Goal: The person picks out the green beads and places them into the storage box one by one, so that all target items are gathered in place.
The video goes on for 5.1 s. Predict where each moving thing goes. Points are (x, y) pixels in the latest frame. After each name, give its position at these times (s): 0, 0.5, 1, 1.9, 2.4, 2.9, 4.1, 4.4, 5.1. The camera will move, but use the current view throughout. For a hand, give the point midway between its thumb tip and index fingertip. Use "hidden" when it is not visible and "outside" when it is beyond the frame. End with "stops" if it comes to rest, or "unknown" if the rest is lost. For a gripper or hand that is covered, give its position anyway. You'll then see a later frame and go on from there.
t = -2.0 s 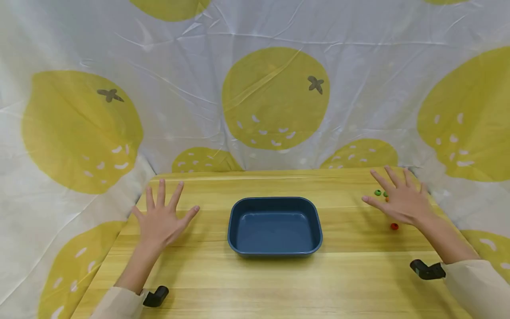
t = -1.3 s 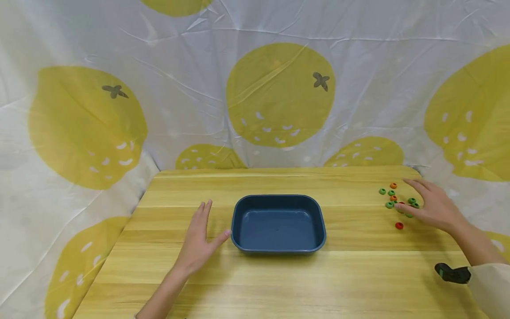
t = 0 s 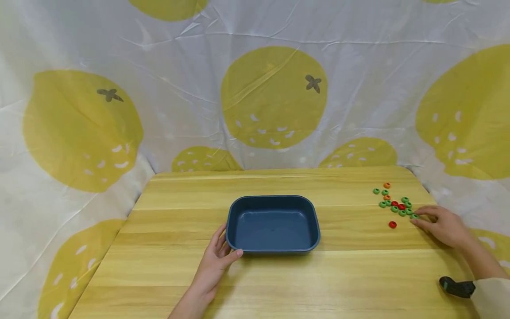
green bead: (414, 216) (409, 208) (391, 199) (346, 192) (316, 188) (284, 192) (247, 216) stops
right hand: (409, 218) (403, 209) (386, 200) (341, 194) (310, 191) (277, 195) (245, 202) (257, 199) (292, 193)

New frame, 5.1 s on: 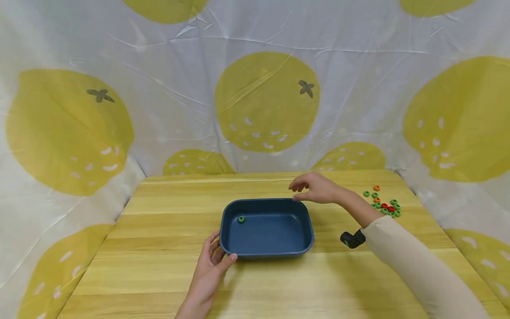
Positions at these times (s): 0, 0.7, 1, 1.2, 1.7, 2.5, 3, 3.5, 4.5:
green bead: (397, 214) (397, 214) (397, 214) (397, 214) (397, 214) (397, 214) (399, 213) (396, 205) (356, 196)
right hand: (286, 195) (331, 193) (348, 193) (358, 193) (378, 194) (395, 214) (395, 214) (390, 207) (351, 198)

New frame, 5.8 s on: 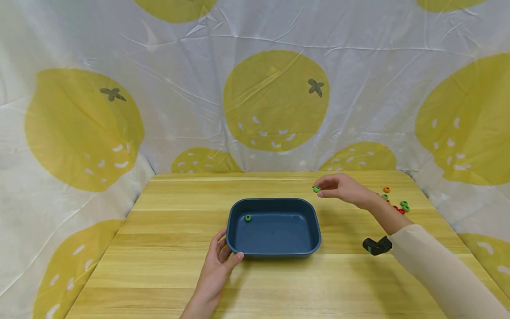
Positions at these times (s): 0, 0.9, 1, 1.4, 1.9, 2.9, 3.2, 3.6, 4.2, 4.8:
green bead: (316, 189) (275, 193) (272, 194) (261, 196) (259, 221) stops
right hand: (311, 192) (270, 196) (266, 196) (256, 200) (250, 200) (279, 196) (290, 196) (303, 194) (323, 189) (358, 182)

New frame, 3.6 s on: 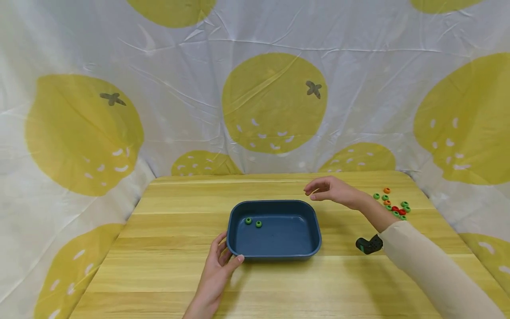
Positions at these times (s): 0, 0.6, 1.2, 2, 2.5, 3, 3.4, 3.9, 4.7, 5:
green bead: (407, 209) (407, 209) (407, 209) (407, 209) (407, 209) (407, 209) (406, 208) (408, 205) (395, 192) (387, 192)
right hand: (302, 195) (322, 190) (358, 183) (398, 189) (403, 202) (403, 206) (400, 208) (402, 207) (389, 194) (380, 193)

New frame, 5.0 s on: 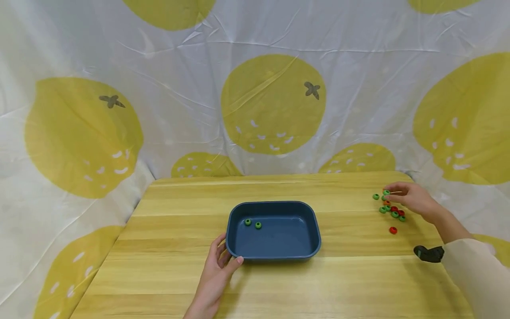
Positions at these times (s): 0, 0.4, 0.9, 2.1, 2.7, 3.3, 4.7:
green bead: (386, 192) (369, 190) (348, 189) (320, 195) (303, 196) (283, 193) (255, 219)
right hand: (380, 193) (363, 191) (342, 192) (314, 197) (298, 199) (277, 197) (255, 198)

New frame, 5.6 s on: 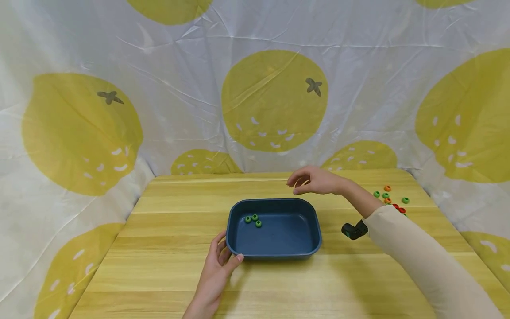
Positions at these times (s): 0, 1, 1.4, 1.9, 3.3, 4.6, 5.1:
green bead: (403, 217) (403, 217) (403, 217) (403, 217) (403, 217) (400, 205) (380, 198)
right hand: (285, 191) (324, 188) (339, 187) (362, 189) (401, 216) (393, 205) (373, 200)

